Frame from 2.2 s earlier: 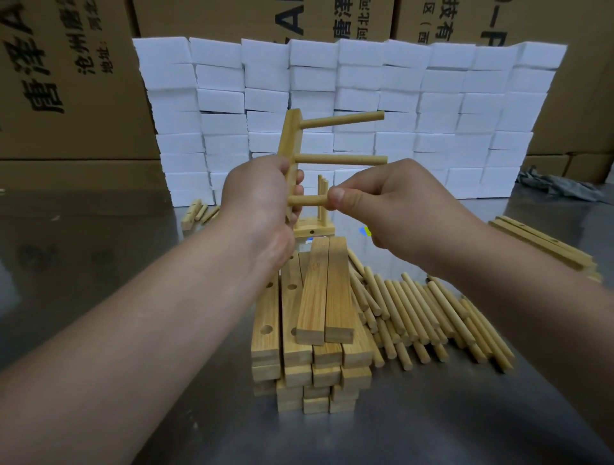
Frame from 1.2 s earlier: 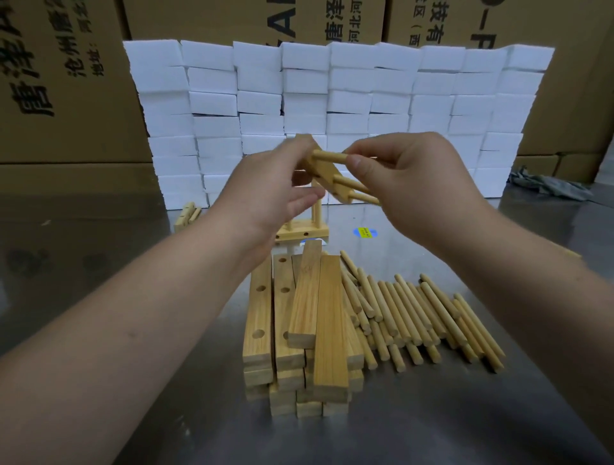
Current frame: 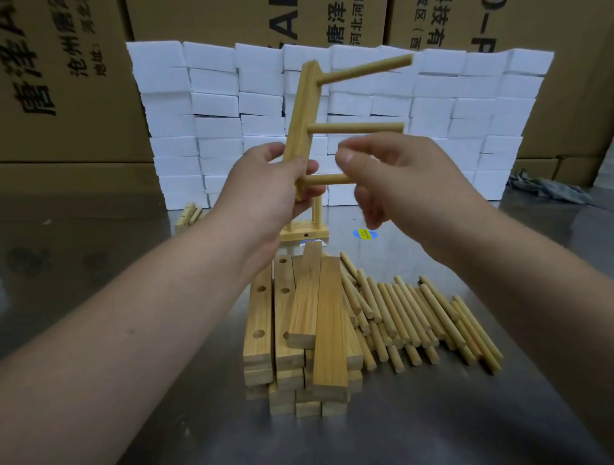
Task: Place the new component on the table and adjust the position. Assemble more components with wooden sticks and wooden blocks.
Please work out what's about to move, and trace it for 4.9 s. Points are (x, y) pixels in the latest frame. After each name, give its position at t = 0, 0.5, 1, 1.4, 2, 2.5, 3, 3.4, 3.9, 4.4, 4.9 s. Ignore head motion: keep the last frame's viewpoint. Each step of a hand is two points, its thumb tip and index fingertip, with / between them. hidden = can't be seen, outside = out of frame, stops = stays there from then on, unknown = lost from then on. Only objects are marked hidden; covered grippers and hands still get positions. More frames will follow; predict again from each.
wooden block with three fitted dowels: (301, 129) (323, 178) (330, 172) (322, 198) (290, 237) (293, 234) stops
wooden block with plain top: (330, 323) (330, 323) (330, 323) (330, 323) (330, 323) (330, 323) (330, 323) (329, 364) (311, 343) (312, 307) (314, 291)
drilled wooden block: (306, 292) (306, 292) (306, 292) (306, 292) (306, 292) (306, 292) (306, 292) (295, 315) (280, 345) (285, 317) (289, 301)
left hand: (300, 156)/(303, 141) (278, 170)/(299, 179) (280, 155)/(286, 162) (279, 191)/(274, 183) (255, 237)/(246, 228) (261, 232)/(253, 240) (239, 186)/(247, 198) (404, 313)/(378, 257) (347, 288)/(333, 259) (346, 252)/(310, 246) (330, 236)/(296, 260)
right hand: (329, 146)/(324, 152) (358, 171)/(372, 152) (374, 171)/(377, 165) (368, 198)/(370, 191) (359, 201)/(357, 205) (354, 225)/(345, 226) (343, 259)/(329, 259) (351, 268)/(342, 279) (351, 268)/(332, 261) (355, 269)/(356, 263) (353, 274)/(355, 266)

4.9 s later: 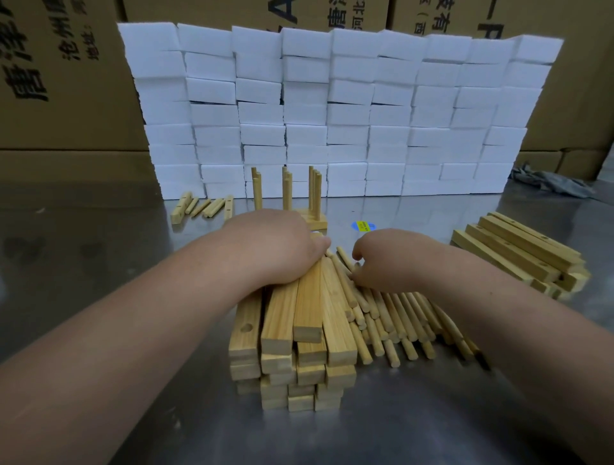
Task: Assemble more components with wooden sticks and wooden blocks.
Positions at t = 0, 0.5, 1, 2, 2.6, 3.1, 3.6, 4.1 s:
drilled wooden block: (284, 293) (270, 278) (259, 226) (277, 163) (298, 145) (305, 149) (309, 136) (265, 149)
round wooden dowel: hidden hidden hidden (316, 189) (332, 187) (337, 184) (342, 185) (313, 155)
left hand: (328, 228)/(292, 252) (304, 198)/(287, 214) (286, 174)/(311, 189) (287, 148)/(289, 155) (291, 156)/(318, 140) (307, 142)/(328, 149) (324, 139)/(342, 141) (276, 139)/(285, 149)
right hand: (350, 267)/(353, 258) (352, 269)/(365, 274) (363, 267)/(375, 273) (297, 193)/(290, 189) (313, 184)/(294, 179) (310, 181)/(301, 176) (322, 147)/(324, 188) (344, 261)/(345, 269)

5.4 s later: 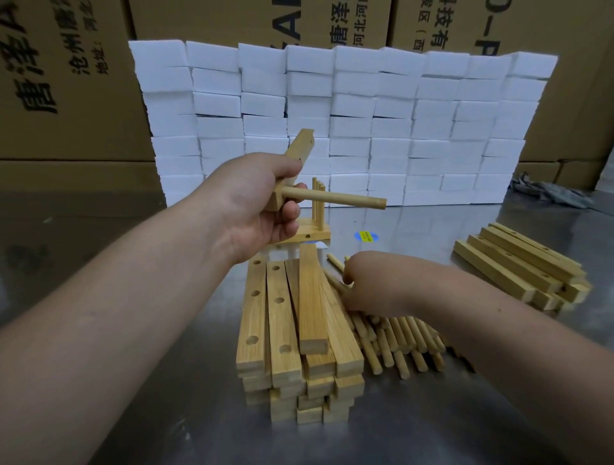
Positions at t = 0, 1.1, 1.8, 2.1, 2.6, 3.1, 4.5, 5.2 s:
drilled wooden block: (291, 169) (306, 172) (309, 172) (311, 169) (314, 164) (318, 159) (301, 177) (304, 173)
round wooden dowel: (333, 197) (336, 221) (337, 225) (339, 223) (337, 227) (350, 219) (329, 222) (328, 211)
round wooden dowel: hidden (355, 178) (358, 183) (359, 180) (359, 181) (366, 174) (353, 191) (359, 183)
round wooden dowel: hidden hidden hidden hidden hidden hidden (431, 132) (378, 164)
left hand: (300, 166)/(300, 176) (311, 163)/(323, 168) (312, 165)/(330, 164) (313, 162)/(336, 162) (315, 164)/(343, 161) (319, 156)/(346, 155) (297, 170)/(311, 171) (296, 167)/(318, 169)
right hand: (345, 289)/(340, 282) (350, 170)/(347, 185) (350, 177)/(354, 191) (353, 175)/(359, 197) (352, 166)/(343, 197) (355, 160)/(345, 189) (435, 136)/(439, 144) (401, 160)/(371, 159)

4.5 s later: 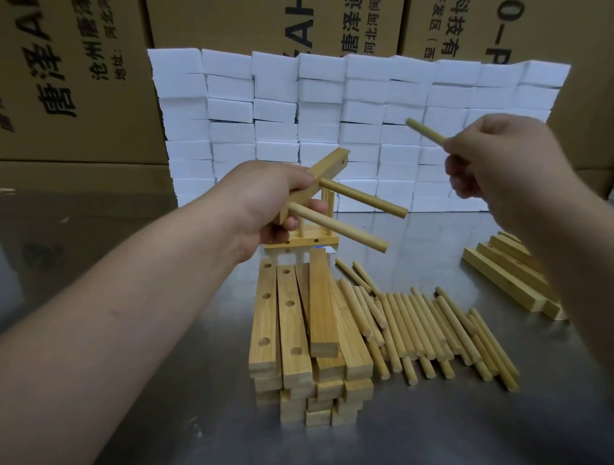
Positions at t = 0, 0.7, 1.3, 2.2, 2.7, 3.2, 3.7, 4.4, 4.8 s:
drilled wooden block: (313, 183) (315, 179) (317, 179) (315, 184) (313, 190) (316, 189) (299, 189) (323, 192) (336, 187)
round wooden dowel: (339, 227) (338, 216) (339, 214) (338, 218) (335, 227) (339, 228) (313, 180) (276, 143) (284, 130)
round wooden dowel: (364, 197) (370, 190) (372, 189) (372, 195) (368, 203) (372, 202) (365, 168) (355, 139) (347, 130)
round wooden dowel: (441, 141) (388, 171) (391, 167) (389, 176) (387, 182) (389, 181) (390, 165) (415, 141) (406, 135)
left hand: (309, 176)/(322, 177) (308, 173)/(329, 175) (312, 174)/(332, 176) (313, 177)/(330, 186) (309, 182)/(327, 187) (313, 184)/(329, 188) (299, 177)/(309, 185) (294, 191)/(334, 206) (273, 156)/(287, 175)
right hand: (446, 144)/(449, 152) (411, 167)/(382, 166) (419, 158)/(390, 158) (388, 175)/(389, 178) (387, 181)/(377, 177) (393, 165)/(387, 192) (442, 122)/(408, 149) (360, 199)/(359, 182) (373, 189)/(370, 193)

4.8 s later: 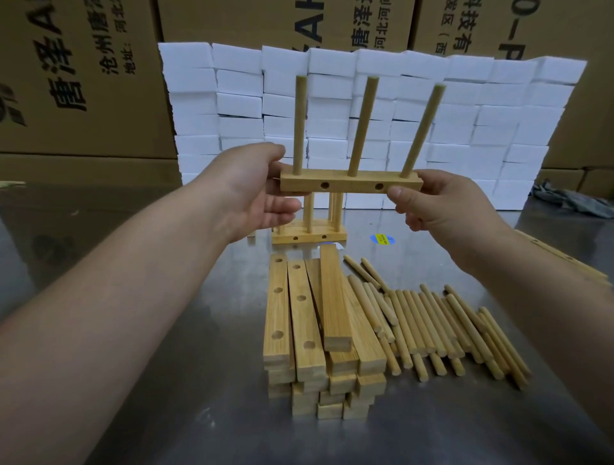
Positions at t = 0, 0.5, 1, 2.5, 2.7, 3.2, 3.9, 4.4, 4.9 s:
drilled wooden block: (351, 182) (351, 194) (325, 209) (312, 243) stops
round wooden dowel: (299, 125) (301, 143) (282, 165) (285, 212) stops
round wooden dowel: (363, 126) (356, 142) (329, 167) (314, 212) stops
round wooden dowel: (423, 130) (410, 144) (371, 169) (341, 213) stops
round wooden dowel: (375, 274) (375, 274) (375, 274) (375, 274) (375, 274) (375, 274) (375, 274) (376, 275) (381, 248)
left hand: (286, 150)/(300, 170) (310, 186)/(305, 178) (282, 203)/(276, 190) (278, 238)/(271, 242) (277, 236)/(273, 241) (261, 226)/(259, 229) (291, 225)/(277, 237) (296, 261)/(296, 263) (297, 253)/(289, 256)
right hand: (386, 185)/(383, 189) (384, 189)/(384, 200) (392, 190)/(389, 189) (375, 210)/(371, 221) (370, 218)/(367, 229) (372, 259)/(351, 260) (369, 272)/(364, 278) (377, 276)/(361, 267) (391, 251)/(385, 249)

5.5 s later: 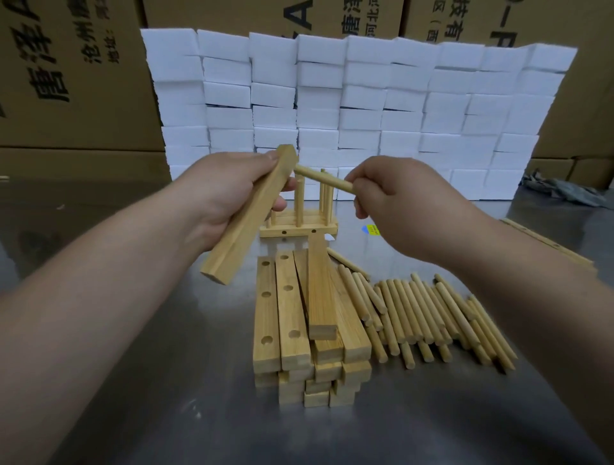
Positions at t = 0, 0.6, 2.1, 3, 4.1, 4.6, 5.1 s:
drilled wooden block: (254, 213) (270, 207) (273, 201) (288, 151) (286, 163) (294, 161) (297, 159)
round wooden dowel: (331, 180) (337, 171) (362, 168) (365, 112) (349, 117) (363, 124) (365, 132)
round wooden dowel: (349, 264) (349, 264) (349, 264) (349, 264) (361, 153) (339, 167) (341, 164)
left hand: (278, 152)/(294, 169) (294, 171)/(305, 183) (314, 150)/(330, 149) (277, 142)/(289, 164) (274, 166)/(301, 173) (278, 161)/(305, 150) (283, 157)/(312, 149)
right hand: (355, 174)/(345, 196) (357, 162)/(343, 186) (354, 153)/(349, 182) (375, 195)/(359, 203) (397, 145)/(368, 134) (360, 164)/(335, 168) (361, 157)/(344, 164)

